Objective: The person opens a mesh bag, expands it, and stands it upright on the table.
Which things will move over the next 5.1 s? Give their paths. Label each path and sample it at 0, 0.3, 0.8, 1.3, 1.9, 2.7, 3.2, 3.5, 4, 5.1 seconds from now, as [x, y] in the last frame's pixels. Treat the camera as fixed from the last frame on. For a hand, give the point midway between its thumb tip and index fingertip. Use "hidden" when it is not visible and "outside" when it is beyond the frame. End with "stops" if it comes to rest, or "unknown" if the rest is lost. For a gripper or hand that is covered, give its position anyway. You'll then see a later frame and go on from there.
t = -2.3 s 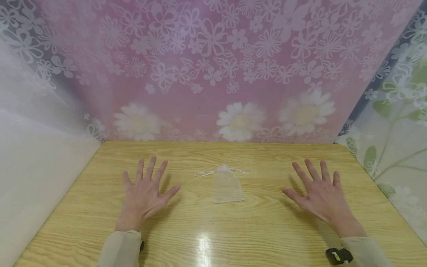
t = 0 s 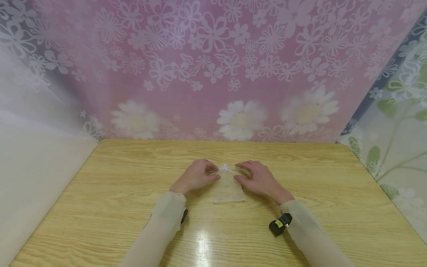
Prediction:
left hand: [224, 173] [224, 175] [224, 175] [225, 176] [227, 165] [231, 166] [233, 170] [233, 171] [231, 171] [229, 173]

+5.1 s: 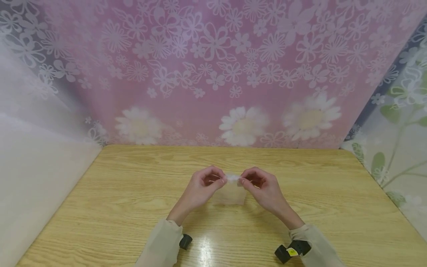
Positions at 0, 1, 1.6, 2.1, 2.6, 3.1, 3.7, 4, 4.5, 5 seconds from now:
left hand: [231, 179] [229, 180] [227, 180] [225, 180] [222, 179] [225, 175] stops

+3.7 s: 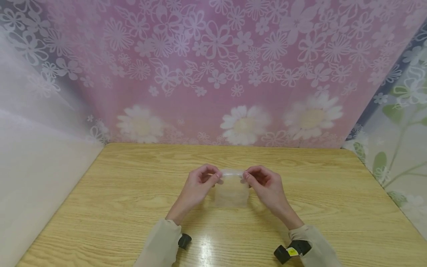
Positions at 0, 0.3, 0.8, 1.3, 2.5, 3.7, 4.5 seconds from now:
small white mesh drawstring bag: [232, 190] [232, 189] [230, 193] [231, 193] [234, 195] [233, 212] [236, 211]
left hand: [226, 174] [225, 173] [222, 172] [223, 173] [226, 172] [227, 194] [228, 195]
right hand: [249, 175] [250, 174] [251, 174] [249, 174] [250, 172] [248, 193] [252, 193]

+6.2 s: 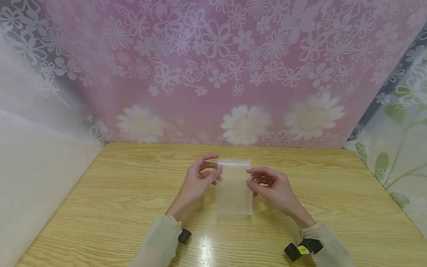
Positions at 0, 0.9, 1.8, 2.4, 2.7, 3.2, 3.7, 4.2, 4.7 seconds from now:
small white mesh drawstring bag: [234, 187] [235, 185] [239, 181] [240, 180] [238, 179] [233, 184] [233, 184] [232, 188] [233, 190]
left hand: [224, 163] [227, 175] [229, 180] [229, 184] [229, 182] [227, 173] [228, 173] stops

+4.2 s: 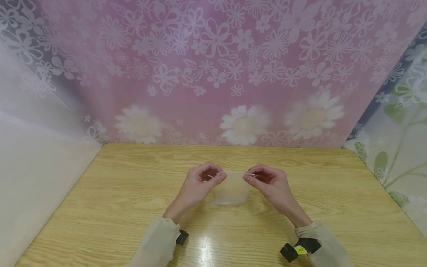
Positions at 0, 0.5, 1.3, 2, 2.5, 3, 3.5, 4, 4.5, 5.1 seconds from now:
small white mesh drawstring bag: [232, 188] [233, 191] [232, 195] [232, 198] [231, 196] [230, 191] [232, 188] stops
left hand: [230, 175] [230, 174] [233, 178] [237, 177] [236, 179] [236, 175] [239, 177] [238, 178] [233, 173] [234, 176]
right hand: [251, 176] [250, 176] [245, 180] [243, 181] [244, 175] stops

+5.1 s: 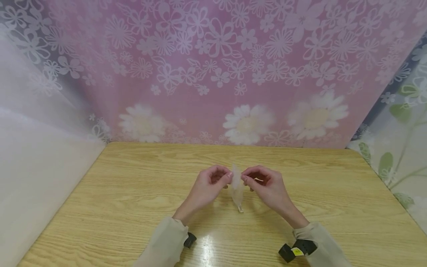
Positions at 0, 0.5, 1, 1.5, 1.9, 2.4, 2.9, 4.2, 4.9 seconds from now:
small white mesh drawstring bag: [237, 188] [234, 187] [237, 188] [236, 191] [237, 189] [234, 187] [235, 183] [230, 177] [232, 176]
left hand: [237, 175] [237, 177] [239, 175] [237, 178] [240, 174] [232, 176] [232, 176] [228, 171] [227, 171]

